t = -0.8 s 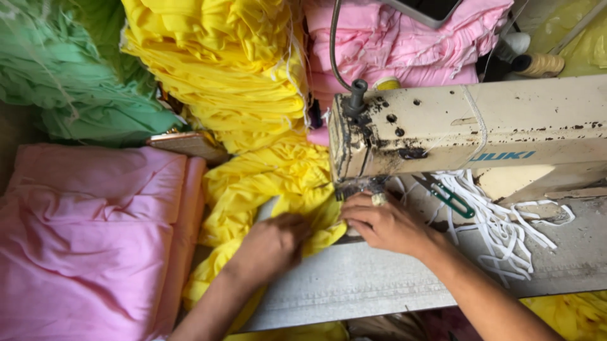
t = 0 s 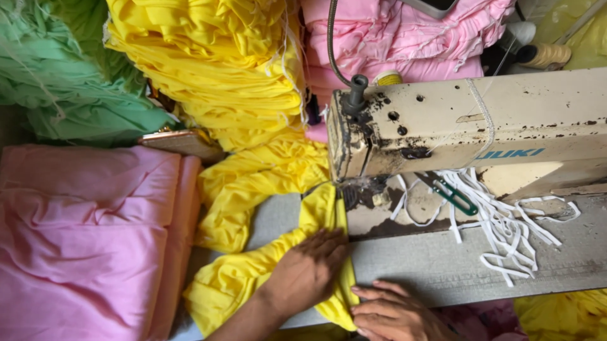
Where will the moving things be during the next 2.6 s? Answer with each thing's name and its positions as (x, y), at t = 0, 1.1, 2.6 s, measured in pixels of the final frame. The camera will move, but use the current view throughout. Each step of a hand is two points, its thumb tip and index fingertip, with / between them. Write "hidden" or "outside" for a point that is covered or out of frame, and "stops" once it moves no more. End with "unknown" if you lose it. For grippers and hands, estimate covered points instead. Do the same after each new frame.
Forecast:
yellow fabric piece: (275, 263) (268, 261) (265, 201)
left hand: (329, 265)/(351, 244) (325, 261)/(351, 242) (341, 337)/(326, 331)
right hand: (359, 331)/(354, 321) (356, 309)/(349, 305) (345, 335)/(333, 318)

